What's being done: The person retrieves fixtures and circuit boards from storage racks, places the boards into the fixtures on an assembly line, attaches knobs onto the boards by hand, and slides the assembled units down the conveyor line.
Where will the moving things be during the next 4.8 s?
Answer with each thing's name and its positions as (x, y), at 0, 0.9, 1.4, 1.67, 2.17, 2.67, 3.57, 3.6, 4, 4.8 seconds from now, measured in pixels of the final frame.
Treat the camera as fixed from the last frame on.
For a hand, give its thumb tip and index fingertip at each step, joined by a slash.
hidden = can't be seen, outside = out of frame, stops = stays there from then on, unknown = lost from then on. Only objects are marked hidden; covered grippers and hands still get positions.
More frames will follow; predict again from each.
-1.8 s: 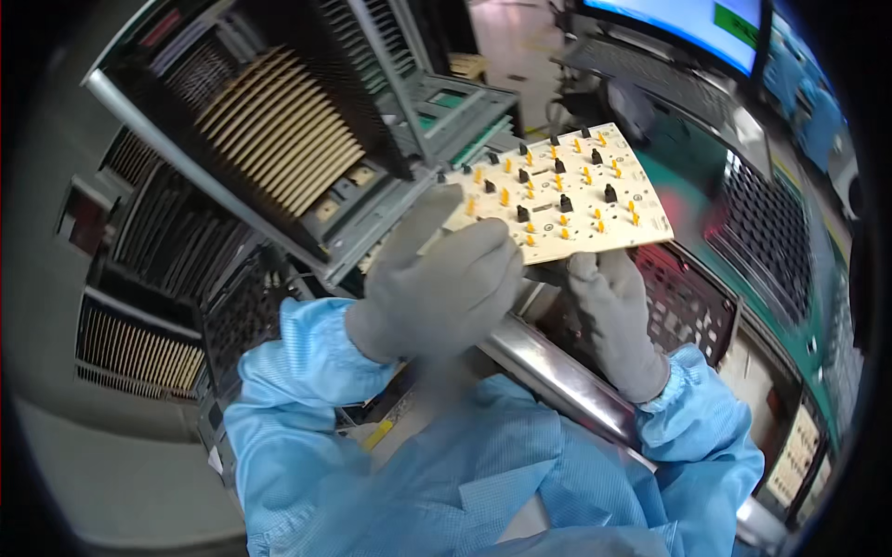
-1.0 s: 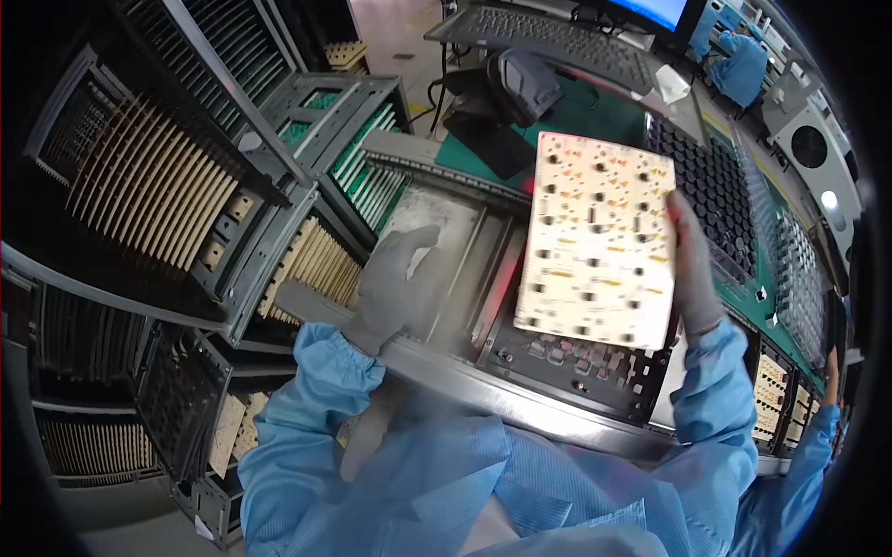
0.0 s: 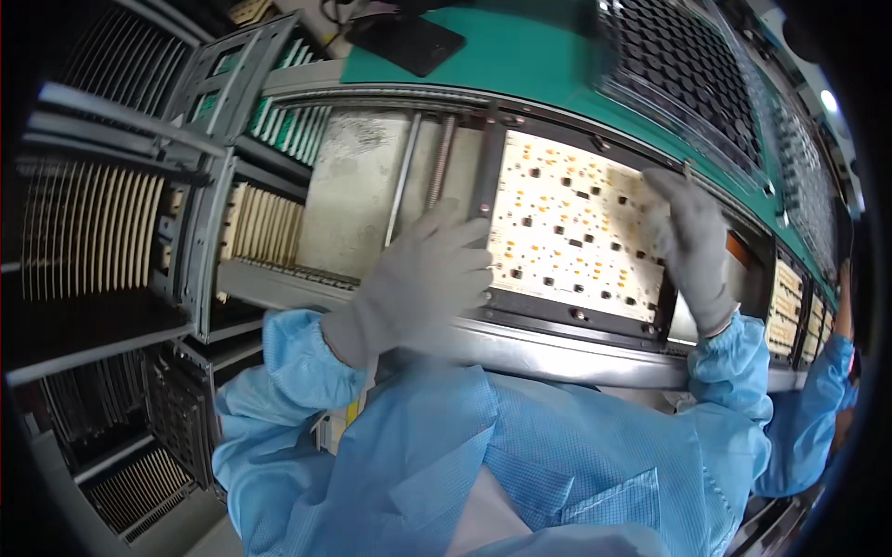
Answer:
cream circuit board: (578, 230) (602, 236) (602, 236) (562, 222) (544, 221) (547, 222) (594, 232) stops
black board fixture: (576, 234) (576, 234) (576, 234) (540, 220) (531, 221) (542, 223) (591, 236) stops
round black knob: hidden hidden hidden hidden hidden hidden (633, 185) (637, 191) (621, 268) (652, 190)
left hand: (476, 297)/(487, 275) (515, 161)/(520, 137) (524, 158)/(514, 98) (455, 143)/(437, 83) (439, 143)/(417, 95) (457, 148)/(425, 97) (501, 171)/(487, 113) (526, 187)/(516, 126) (609, 262)/(627, 256) (469, 195)/(468, 142)
right hand: (652, 209)/(653, 174) (650, 333)/(648, 307) (705, 172)/(721, 143) (717, 118)/(718, 103) (685, 73)/(688, 66) (690, 74)/(692, 66) (639, 195)/(633, 174) (645, 196)/(637, 178) (621, 303)/(624, 260) (663, 203)/(651, 176)

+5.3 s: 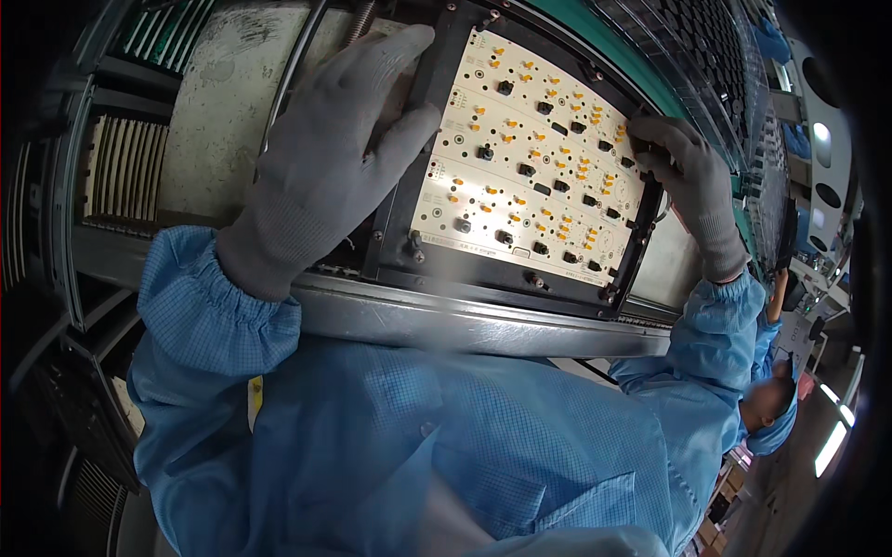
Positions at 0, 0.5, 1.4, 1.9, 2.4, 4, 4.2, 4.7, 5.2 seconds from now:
cream circuit board: (541, 160) (541, 160) (541, 160) (541, 160) (541, 160) (541, 160) (606, 174) hidden hidden
black board fixture: (535, 166) (535, 166) (535, 166) (535, 166) (535, 166) (535, 166) (593, 180) hidden hidden
round black knob: (641, 143) (654, 162) (654, 162) (654, 162) (654, 162) (654, 162) hidden hidden hidden
black board fixture: hidden hidden hidden hidden hidden hidden hidden (86, 372) (132, 418)
left hand: (405, 109)/(420, 37) (425, 128)/(430, 49) (405, 112)/(404, 47) (402, 114)/(398, 47) (387, 110)/(393, 47) unknown
right hand: (649, 157)/(639, 126) (728, 110)/(729, 88) (714, 95)/(711, 91) (637, 221)/(639, 179) (650, 216)/(645, 169) (679, 222)/(691, 195) (462, 280)/(453, 190) (574, 176)/(574, 153) (133, 486)/(109, 400)

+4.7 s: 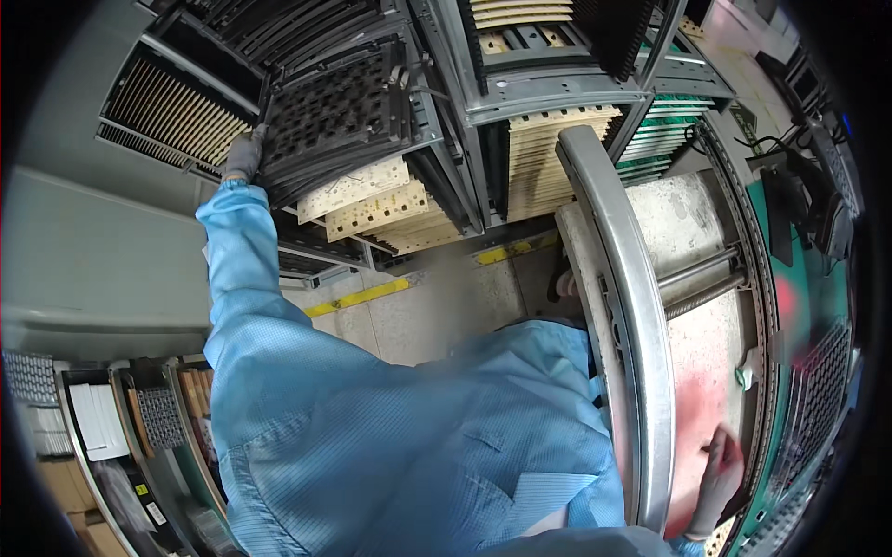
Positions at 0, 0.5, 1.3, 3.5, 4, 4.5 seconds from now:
black board fixture: (334, 114) (366, 185) (716, 340) (740, 396) (763, 389) (763, 389)
cream circuit board: hidden hidden hidden hidden (747, 72) (789, 335)
left hand: (260, 127)/(251, 141) (248, 214)/(277, 188) (704, 237)/(690, 243) unknown
right hand: (719, 430)/(722, 424) (571, 242)/(548, 197) (748, 393)/(763, 380) (741, 415)/(765, 419) (722, 437)/(757, 416) (768, 387)/(772, 351)

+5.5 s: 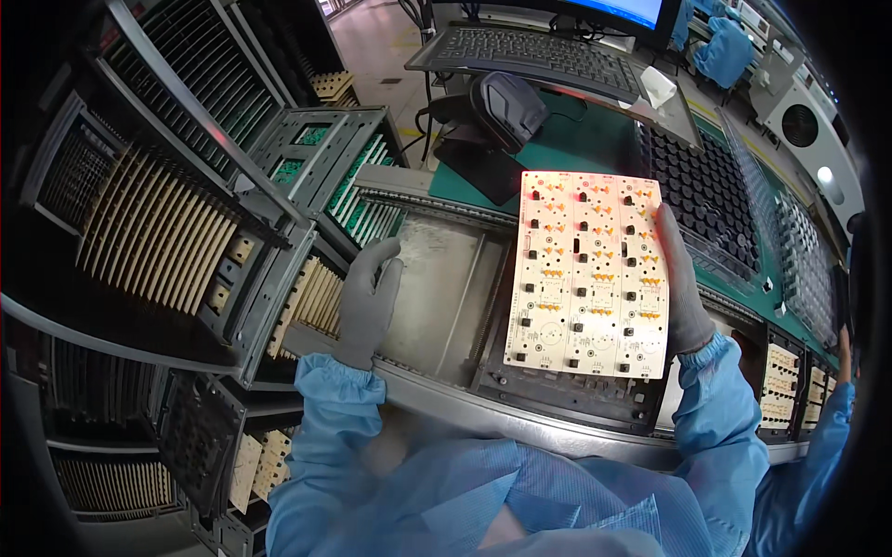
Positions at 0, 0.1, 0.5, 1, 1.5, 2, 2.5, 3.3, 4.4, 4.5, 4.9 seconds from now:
cream circuit board: (588, 274) (589, 268) (598, 259) (599, 253) (607, 294) (608, 364) (616, 339) (634, 341) stops
left hand: (395, 262)/(392, 242) (395, 263)/(393, 243) (398, 264)/(396, 242) (400, 265)/(398, 242) (416, 269)/(426, 247) (529, 342)/(564, 340) (523, 396)/(536, 398) (523, 391)/(544, 365) (567, 283)/(571, 255) (567, 283)/(573, 260) (570, 279)/(579, 261)
right hand: (665, 219)/(631, 207) (669, 209)/(631, 201) (674, 201)/(643, 190) (670, 201)/(638, 186) (667, 213)/(623, 217) (658, 359)/(659, 310) (619, 400)/(632, 359) (688, 299)/(694, 283) (673, 420)/(683, 399) (681, 404)/(685, 389) (709, 216)/(710, 202)

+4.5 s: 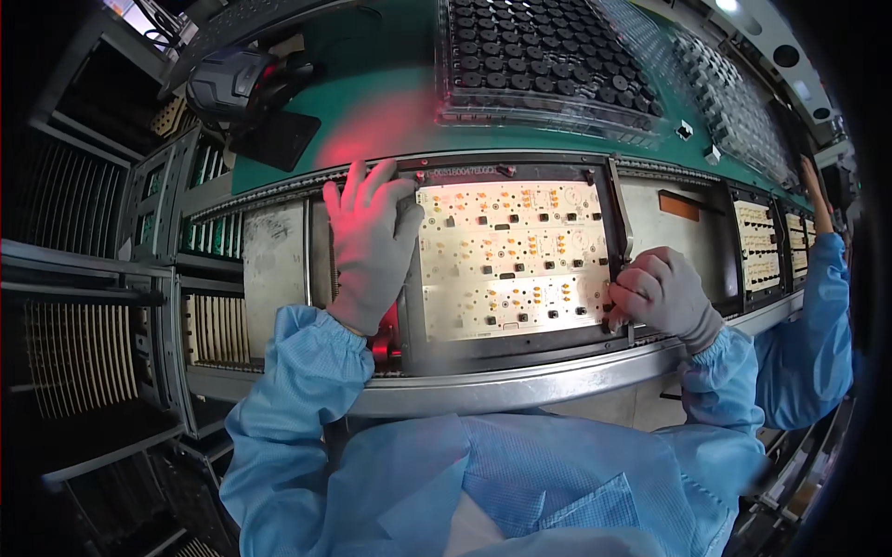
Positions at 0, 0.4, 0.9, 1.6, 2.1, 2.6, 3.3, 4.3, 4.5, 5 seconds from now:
round black knob: hidden hidden (606, 67) (579, 188) (574, 183) (576, 200) stops
left hand: (415, 212)/(409, 185) (415, 207)/(417, 183) (426, 214)/(416, 170) (411, 207)/(401, 144) (418, 203)/(388, 146) (427, 210)/(390, 156) (434, 212)/(392, 158) (428, 212)/(387, 162) (420, 208)/(388, 159) (397, 205)/(367, 157)
right hand: (620, 302)/(616, 285) (578, 70)/(575, 54) (602, 95)/(591, 81) (600, 200)/(567, 172) (600, 197)/(558, 150) (586, 83)/(577, 62) (575, 75)/(573, 69) (628, 245)/(610, 214) (633, 242)/(614, 212) (653, 239)/(641, 209)

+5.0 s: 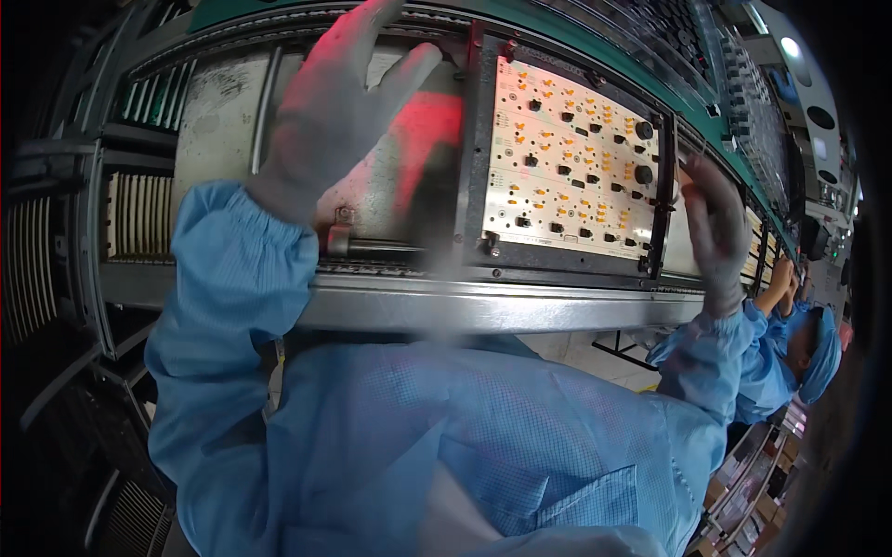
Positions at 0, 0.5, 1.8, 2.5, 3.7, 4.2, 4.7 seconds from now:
black board fixture: (574, 162) (656, 193) (732, 235) stops
cream circuit board: (577, 159) (668, 167) (731, 232) stops
black board fixture: hidden (123, 478) (176, 381) (359, 147) (453, 100) (442, 99) (433, 139)
left hand: (429, 50)/outside (115, 430)/(94, 428) (172, 488)/(153, 456) (205, 158)/(220, 149) unknown
right hand: (684, 197)/(684, 163) (569, 200)/(576, 188) (126, 378)/(122, 285) (538, 44)/(492, 61) (582, 262)/(600, 216) (577, 250)/(580, 201) (359, 352)/(340, 266)

